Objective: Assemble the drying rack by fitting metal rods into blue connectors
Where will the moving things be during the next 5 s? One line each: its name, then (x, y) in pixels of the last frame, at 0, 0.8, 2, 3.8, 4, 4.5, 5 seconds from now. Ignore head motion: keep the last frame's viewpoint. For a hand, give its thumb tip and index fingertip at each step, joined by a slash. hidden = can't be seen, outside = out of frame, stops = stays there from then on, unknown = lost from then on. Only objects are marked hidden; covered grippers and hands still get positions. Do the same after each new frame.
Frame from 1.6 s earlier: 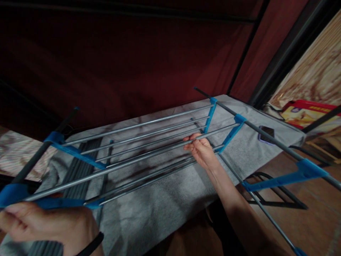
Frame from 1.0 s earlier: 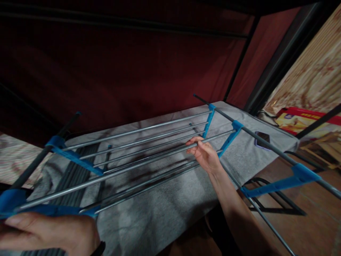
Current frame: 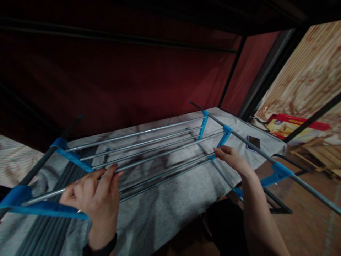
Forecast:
gray metal rod: (157, 154) (161, 157) (161, 156) (168, 148) stops
left hand: (120, 173)/(115, 166) (118, 174)/(114, 170) (117, 174)/(113, 168) (90, 219)/(93, 213) (89, 225)/(95, 215) (88, 224)/(93, 215) (65, 226)/(41, 221)
right hand: (214, 149)/(216, 155) (222, 137)/(222, 133) (223, 136)/(222, 133) (212, 161)/(212, 162) (213, 162)/(214, 163) (213, 162)/(215, 162) (215, 150)/(218, 144)

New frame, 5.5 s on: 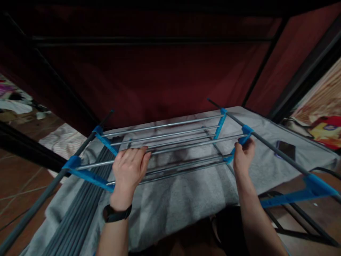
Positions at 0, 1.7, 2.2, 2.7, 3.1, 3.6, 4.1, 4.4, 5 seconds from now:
left hand: (147, 155)/(146, 150) (127, 153)/(125, 164) (127, 153)/(123, 164) (127, 151)/(122, 165) (126, 151)/(122, 164) (126, 151)/(123, 166) (136, 156)/(134, 158) (147, 157)/(141, 155) (148, 156)/(141, 154)
right hand: (237, 143)/(243, 137) (242, 139)/(243, 140) (242, 134)/(241, 135) unknown

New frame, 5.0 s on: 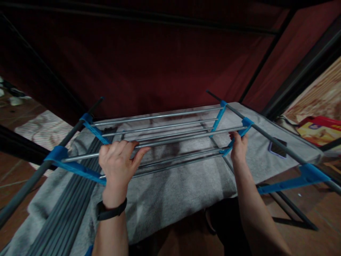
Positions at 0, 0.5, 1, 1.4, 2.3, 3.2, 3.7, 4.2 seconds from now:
gray and blue drying rack frame: (176, 151) (173, 151) (166, 153) (171, 153) (170, 151) (165, 153) stops
gray metal rod: (174, 141) (171, 142) (166, 143) (167, 142) (172, 142) stops
left hand: (146, 149)/(138, 146) (147, 149)/(138, 147) (115, 149)/(117, 149) (110, 149)/(112, 157) (110, 152)/(112, 148) (107, 146)/(108, 160) (119, 151)/(118, 153) (135, 151)/(122, 155)
right hand: (235, 133)/(236, 133) (236, 141)/(234, 139) (227, 135)/(226, 133) (226, 135)/(226, 130) (234, 132)/(231, 129) (234, 131)/(238, 130) stops

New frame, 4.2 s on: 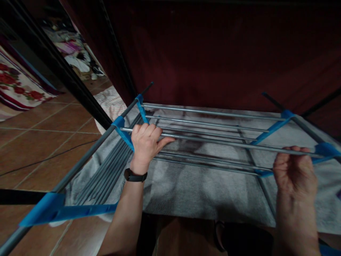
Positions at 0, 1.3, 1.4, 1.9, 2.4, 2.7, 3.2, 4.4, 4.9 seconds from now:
left hand: (172, 138)/(159, 137) (167, 137)/(157, 129) (165, 137)/(156, 131) (164, 134)/(153, 138) (163, 137)/(154, 132) (145, 130)/(146, 131) (145, 126)/(143, 137) (145, 124)/(143, 136) (145, 123)/(143, 136)
right hand: (296, 153)/(306, 153) (294, 156)/(295, 150) (293, 155)/(295, 151) (291, 154)/(295, 151) (313, 155)/(301, 151) (324, 154)/(312, 149) (322, 153)/(313, 152) stops

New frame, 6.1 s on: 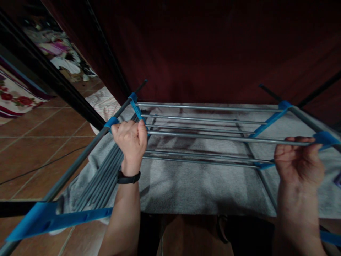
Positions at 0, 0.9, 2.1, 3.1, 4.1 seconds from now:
left hand: (142, 124)/(142, 135) (141, 124)/(142, 134) (151, 133)/(145, 125) (144, 123)/(141, 132) (148, 125)/(144, 132)

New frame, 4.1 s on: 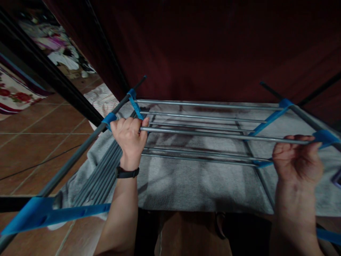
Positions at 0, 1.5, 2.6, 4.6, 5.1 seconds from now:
gray and blue drying rack frame: (194, 143) (194, 143) (202, 146) (203, 145) (206, 146)
left hand: (147, 122)/(142, 130) (148, 123)/(145, 128) (132, 140)/(123, 136) unknown
right hand: (322, 139)/(312, 139) (321, 139)/(312, 140) (316, 138)/(308, 139) (312, 138)/(300, 138) (310, 138)/(297, 138)

